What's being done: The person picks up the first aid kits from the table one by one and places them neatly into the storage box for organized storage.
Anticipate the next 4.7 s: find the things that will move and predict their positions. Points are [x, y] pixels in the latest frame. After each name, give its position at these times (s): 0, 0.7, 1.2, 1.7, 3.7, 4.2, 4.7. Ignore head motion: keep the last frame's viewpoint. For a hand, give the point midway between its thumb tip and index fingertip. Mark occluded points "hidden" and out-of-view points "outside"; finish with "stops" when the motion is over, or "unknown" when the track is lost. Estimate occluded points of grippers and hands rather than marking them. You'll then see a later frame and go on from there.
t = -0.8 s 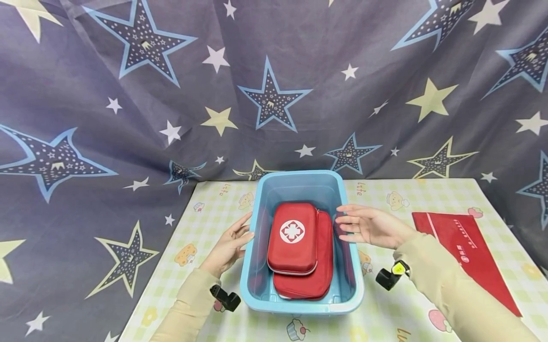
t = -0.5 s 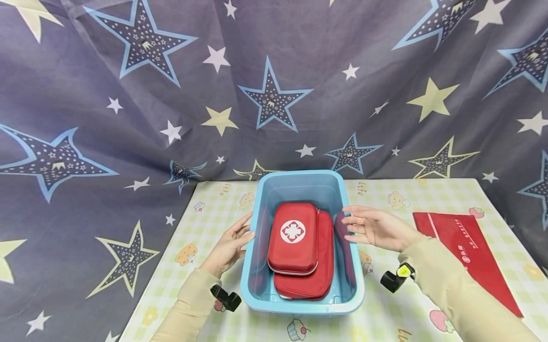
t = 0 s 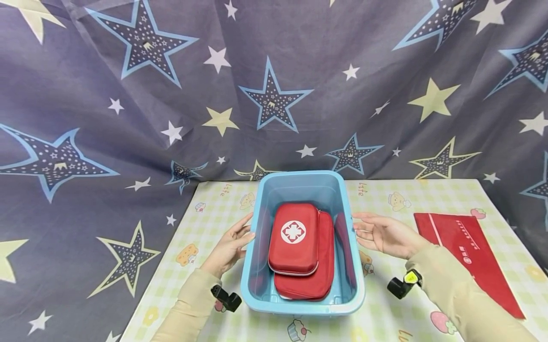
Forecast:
right hand: [349, 216] [354, 226] [366, 231] [384, 229] unknown

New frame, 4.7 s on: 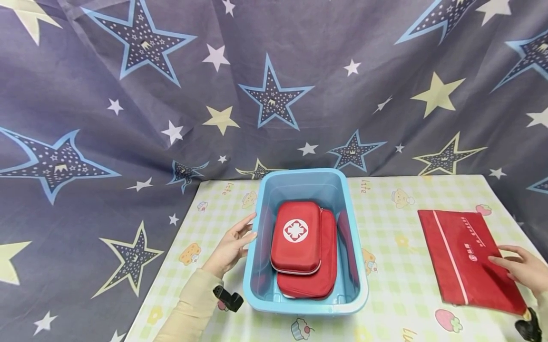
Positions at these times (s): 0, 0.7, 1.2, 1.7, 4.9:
right hand: [485, 249] [484, 252] [475, 259] [469, 263] unknown

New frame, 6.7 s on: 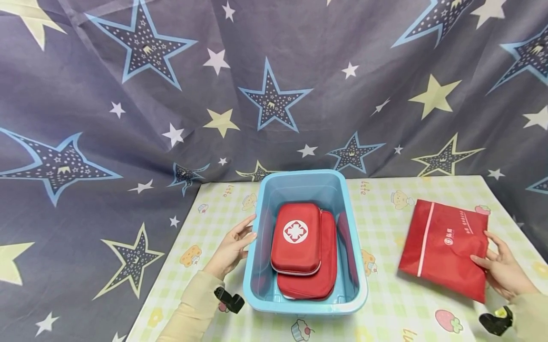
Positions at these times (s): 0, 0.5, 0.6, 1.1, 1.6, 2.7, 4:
flat red zippered first aid pouch: [446, 246] [440, 243] [439, 241] [437, 237] [437, 234] [429, 217] [420, 218]
right hand: [464, 241] [460, 236] [459, 235] [458, 229] [459, 226] [454, 208] [445, 208]

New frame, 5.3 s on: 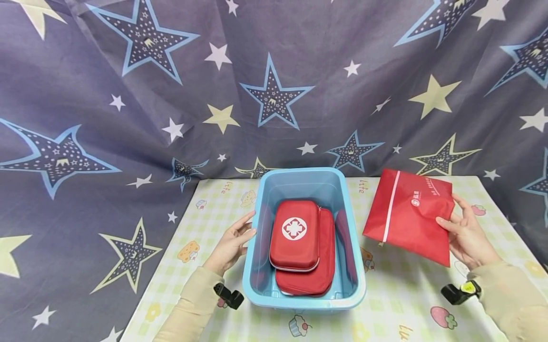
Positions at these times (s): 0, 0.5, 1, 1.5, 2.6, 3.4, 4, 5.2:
flat red zippered first aid pouch: [409, 215] [409, 210] [405, 205] [400, 200] [385, 195] [372, 193] [364, 193] [344, 201]
right hand: [434, 205] [433, 200] [430, 194] [424, 189] [410, 184] [396, 182] [388, 181] [366, 184]

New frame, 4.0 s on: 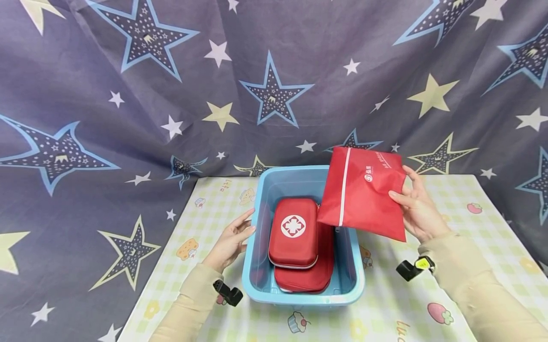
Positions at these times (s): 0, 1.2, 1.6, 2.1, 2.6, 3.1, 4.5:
flat red zippered first aid pouch: [363, 191] [343, 198] [334, 196] [325, 194] [315, 204] [305, 212] [296, 225]
right hand: [386, 179] [365, 182] [355, 178] [348, 177] [334, 182] [322, 187] [304, 202]

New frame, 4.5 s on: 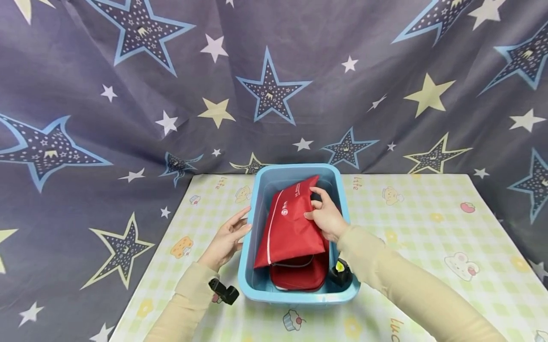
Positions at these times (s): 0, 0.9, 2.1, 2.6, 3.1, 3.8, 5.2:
flat red zippered first aid pouch: [292, 223] [290, 230] [289, 231] [288, 230] [286, 230] [287, 231] [295, 238]
right hand: [300, 200] [297, 207] [298, 208] [299, 208] [298, 207] [306, 209] [334, 207]

